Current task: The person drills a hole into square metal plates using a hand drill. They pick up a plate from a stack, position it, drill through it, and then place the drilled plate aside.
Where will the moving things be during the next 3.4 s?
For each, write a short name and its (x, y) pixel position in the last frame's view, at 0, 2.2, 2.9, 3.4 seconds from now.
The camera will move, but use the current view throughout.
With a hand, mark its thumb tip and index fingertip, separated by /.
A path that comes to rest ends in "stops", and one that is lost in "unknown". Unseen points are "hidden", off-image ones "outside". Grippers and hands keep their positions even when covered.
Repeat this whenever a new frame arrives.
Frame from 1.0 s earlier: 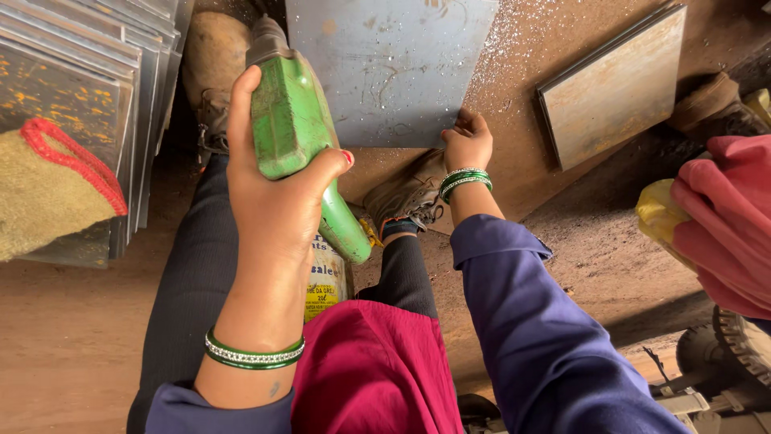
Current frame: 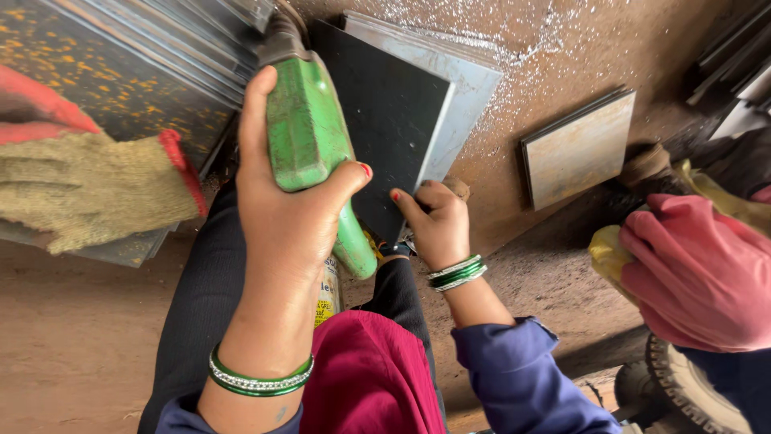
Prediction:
green electric hand drill: (304, 123) (376, 206) (374, 198) (373, 192)
square blue-grey metal plate: (379, 121) outside outside outside
left hand: (361, 168)/(280, 68) (401, 271)/(399, 198) (406, 270)/(397, 185) (410, 259)/(391, 176)
right hand: (397, 196)/(415, 208) (415, 144)/(395, 109) (643, 269)/(604, 240) outside

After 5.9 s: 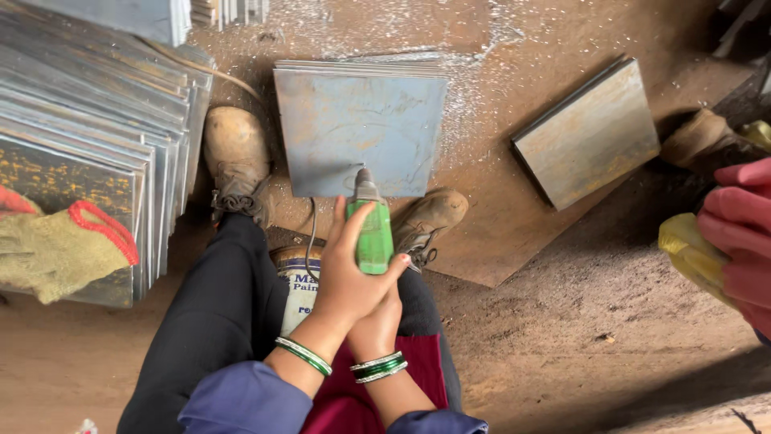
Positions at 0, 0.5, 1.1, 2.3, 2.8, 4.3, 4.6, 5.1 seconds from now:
green electric hand drill: (370, 229) (373, 220) (383, 219) (365, 182) (358, 182) (384, 177) stops
left hand: (403, 257)/(372, 201) (395, 245)/(375, 196) (408, 250)/(392, 195) (383, 216)/(370, 154) (380, 214)/(364, 154) (404, 206)/(405, 160) (403, 207)/(403, 158) (396, 205)/(396, 159)
right hand: (374, 269)/(368, 243) (337, 271)/(385, 238) (361, 262)/(374, 242) (319, 236)/(363, 200) (315, 238)/(370, 202) (337, 235)/(388, 204) stops

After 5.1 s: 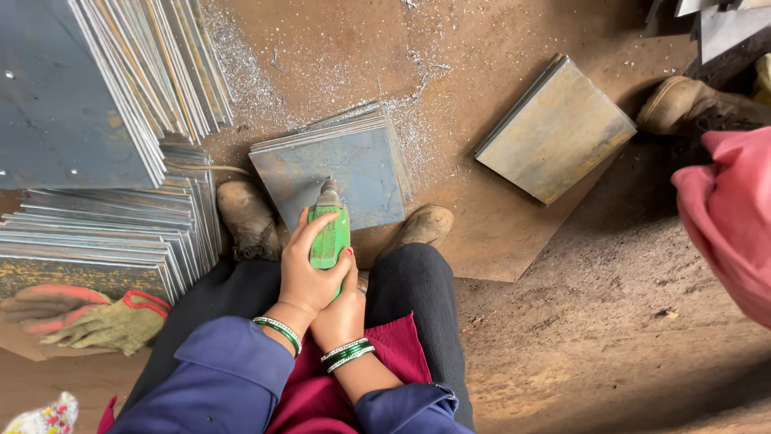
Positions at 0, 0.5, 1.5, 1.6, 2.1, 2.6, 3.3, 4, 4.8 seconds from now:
green electric hand drill: (329, 231) (360, 234) (377, 244) (377, 242) (371, 237) (371, 234) (372, 234) (352, 219) (354, 217)
left hand: (345, 251)/(335, 216) (372, 262)/(359, 218) (392, 269)/(383, 226) (392, 268)/(384, 224) (392, 260)/(383, 221) (392, 255)/(385, 217) (391, 254)/(384, 216) (367, 243)/(356, 201) (370, 240)/(359, 196)
right hand: (298, 281)/(350, 245) (339, 278)/(352, 256) (348, 286)/(361, 266) (346, 286)/(362, 266) (344, 282)/(388, 262) (344, 282)/(381, 262) (343, 276)/(383, 256) (322, 268)/(364, 245) (323, 265)/(352, 246)

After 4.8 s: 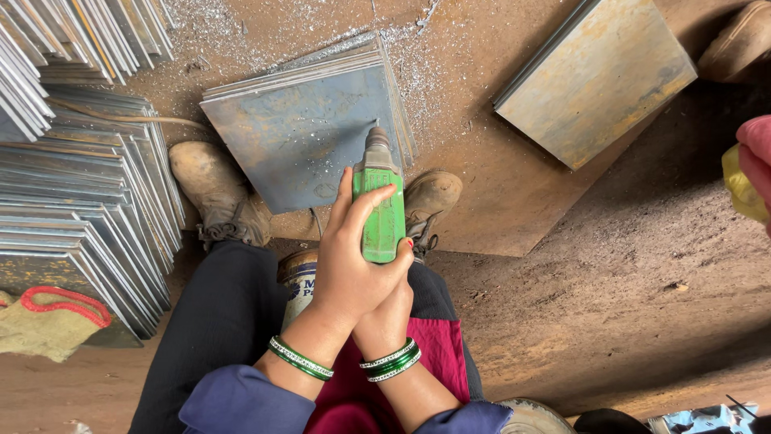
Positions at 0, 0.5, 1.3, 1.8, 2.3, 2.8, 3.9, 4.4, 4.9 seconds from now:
green electric hand drill: (379, 210) (380, 210) (380, 205) (376, 207) (377, 202) (384, 200) (363, 262) (358, 265) (323, 265)
square blue-grey metal plate with rust marks: (306, 136) (306, 136) (306, 136) (306, 136) (306, 136) (306, 136) (306, 136) (306, 136) (320, 151)
left hand: (406, 244)/(391, 188) (406, 242)/(392, 188) (411, 235)/(391, 183) (408, 235)/(392, 185) (409, 231)/(397, 182) (418, 229)/(402, 182) (380, 266)/(354, 246) (366, 266)/(344, 251) (328, 261)/(314, 245)
right hand: (340, 268)/(372, 241) (340, 268)/(373, 240) (347, 263)/(388, 236) (345, 262)/(397, 228) (345, 266)/(399, 228) (355, 259)/(405, 223) (437, 160)/(443, 137) (421, 109)/(426, 88) (413, 78)/(385, 60)

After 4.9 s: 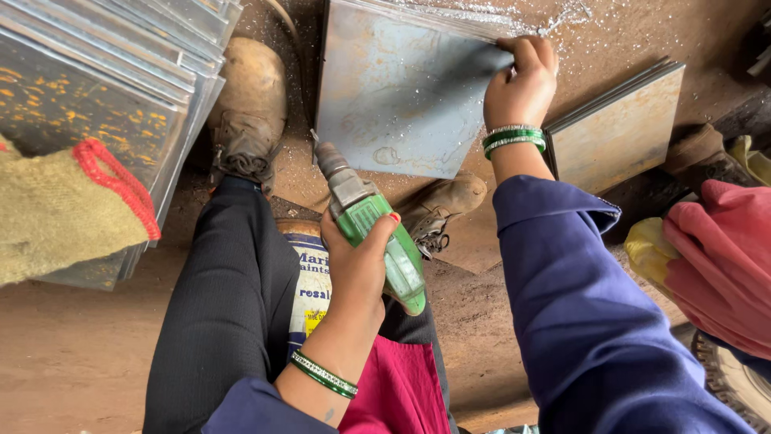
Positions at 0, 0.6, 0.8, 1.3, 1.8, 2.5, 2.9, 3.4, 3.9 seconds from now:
green electric hand drill: (367, 223) (360, 220) (355, 215) (345, 214) (307, 316) (334, 306) (352, 303) (350, 299) (334, 308)
square blue-grey metal plate with rust marks: (407, 94) (396, 111) (391, 115) (406, 122) (396, 144) (308, 168) (747, 223) hidden outside
left hand: (393, 219)/(349, 196) (382, 213)/(341, 192) (379, 208)/(338, 189) (366, 207)/(321, 187) (336, 327)/(283, 277) (354, 308)/(319, 277) (374, 315)/(326, 278) (369, 301)/(314, 270) (355, 315)/(311, 281)
right hand: (512, 76)/(501, 44) (504, 130)/(494, 96) (472, 175)/(488, 148) (444, 203)/(446, 190) (437, 233)/(441, 221) (398, 244)/(393, 222) unknown

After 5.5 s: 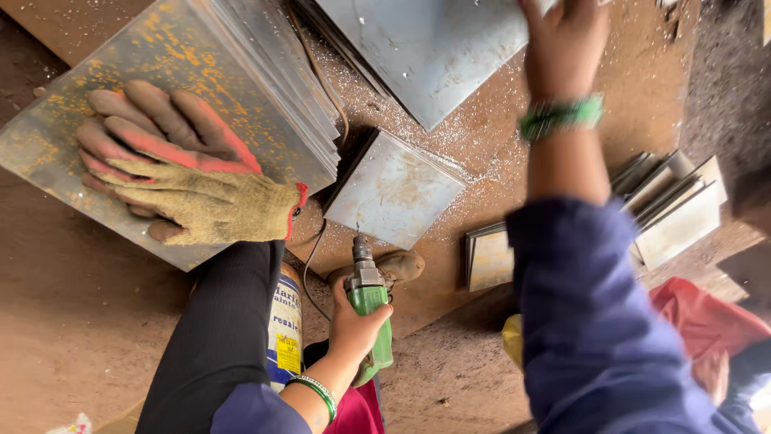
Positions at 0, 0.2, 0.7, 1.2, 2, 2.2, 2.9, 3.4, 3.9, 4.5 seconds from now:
green electric hand drill: (367, 299) (369, 298) (388, 291) (411, 283) (421, 277) (420, 275) (426, 272) (432, 273) (431, 274) (425, 265)
square blue-grey metal plate with rust marks: (428, 42) (435, 66) (435, 66) (435, 66) (435, 66) (435, 66) (435, 66) (435, 66) (435, 66) hidden
left hand: (387, 306)/(349, 276) (388, 309)/(351, 277) (401, 299)/(374, 271) (418, 294)/(406, 258) (428, 289)/(411, 249) (428, 289)/(408, 249) (439, 315)/(422, 245) (439, 312)/(423, 245) (437, 313)/(422, 244) (443, 306)/(423, 240)
right hand: (512, 32)/outside (452, 224)/(462, 193) (381, 359)/(404, 306) (379, 311)/(421, 303) (391, 305)/(429, 295) (389, 305)/(429, 294) (401, 291)/(429, 285) (412, 292)/(436, 282) (411, 292)/(434, 283) (415, 287)/(414, 268)

